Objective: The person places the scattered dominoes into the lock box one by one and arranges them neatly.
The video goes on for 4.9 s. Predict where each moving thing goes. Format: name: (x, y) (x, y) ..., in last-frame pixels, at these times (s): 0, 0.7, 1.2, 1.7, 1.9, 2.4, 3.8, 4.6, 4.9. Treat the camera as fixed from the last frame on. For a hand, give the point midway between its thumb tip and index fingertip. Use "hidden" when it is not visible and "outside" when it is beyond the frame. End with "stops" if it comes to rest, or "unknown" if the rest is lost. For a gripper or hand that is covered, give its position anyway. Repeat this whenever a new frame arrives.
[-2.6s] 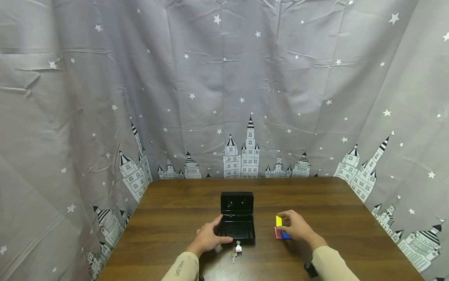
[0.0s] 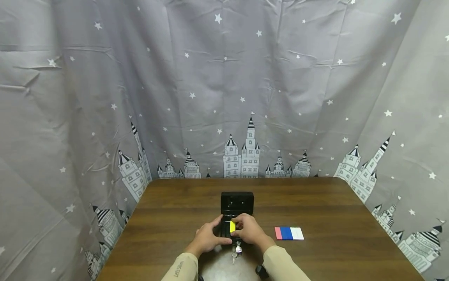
yellow domino: (232, 226) (226, 229) stops
right hand: (224, 227) (217, 229) (215, 230) (218, 227) (219, 225) (227, 219) (277, 225) (289, 234) (289, 234)

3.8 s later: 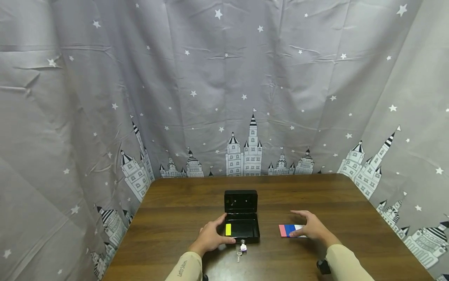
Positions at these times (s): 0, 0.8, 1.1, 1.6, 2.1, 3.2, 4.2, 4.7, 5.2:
white domino: (302, 226) (302, 226) (304, 231) (304, 231) (306, 229) (276, 219) (257, 220) (251, 220) (241, 223)
right hand: (281, 223) (293, 232) (294, 232) (294, 232) (294, 230) (265, 220) (245, 220) (240, 221) (230, 223)

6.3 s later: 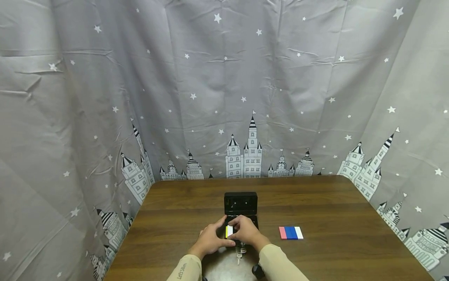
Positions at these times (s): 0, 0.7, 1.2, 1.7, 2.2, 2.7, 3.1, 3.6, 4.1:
right hand: (220, 231) (219, 232) (218, 231) (220, 229) (226, 225) (237, 220) (249, 221) (266, 226) (280, 229)

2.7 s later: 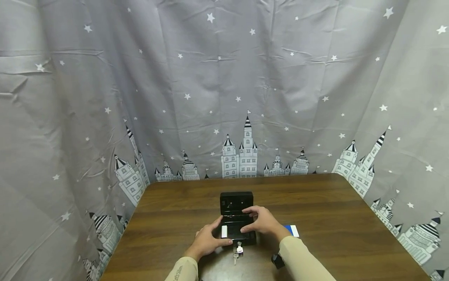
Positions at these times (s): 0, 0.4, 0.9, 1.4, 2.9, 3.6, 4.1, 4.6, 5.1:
white domino: (295, 230) (295, 230) (295, 230) (295, 230) (296, 231) (293, 226) (283, 221) (275, 220) (264, 219)
right hand: (233, 220) (245, 221) (262, 225) (276, 228) (285, 233) (282, 227) (272, 222) (264, 221) (254, 219)

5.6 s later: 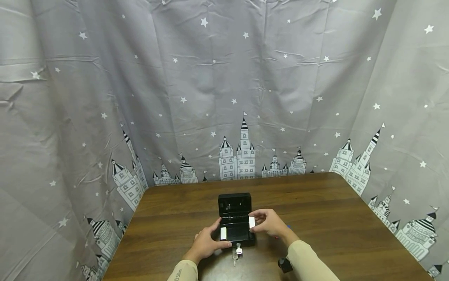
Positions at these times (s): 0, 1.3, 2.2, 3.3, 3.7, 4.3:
white domino: (252, 222) (231, 230) (229, 234) stops
right hand: (242, 222) (221, 231) (219, 235) (226, 218) (238, 216) (263, 219)

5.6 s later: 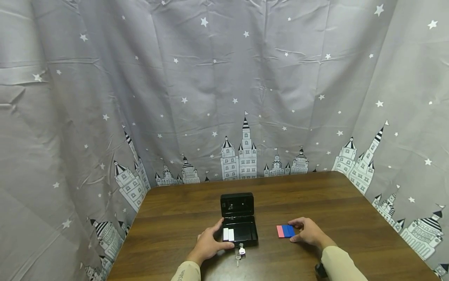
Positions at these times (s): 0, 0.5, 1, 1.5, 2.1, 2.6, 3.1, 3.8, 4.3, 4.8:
blue domino: (291, 230) (291, 231) (291, 228) (277, 223) (260, 223) (250, 224) (239, 226) (232, 232) stops
right hand: (281, 232) (281, 231) (280, 228) (267, 223) (249, 224) (239, 224) (229, 226) (223, 233) stops

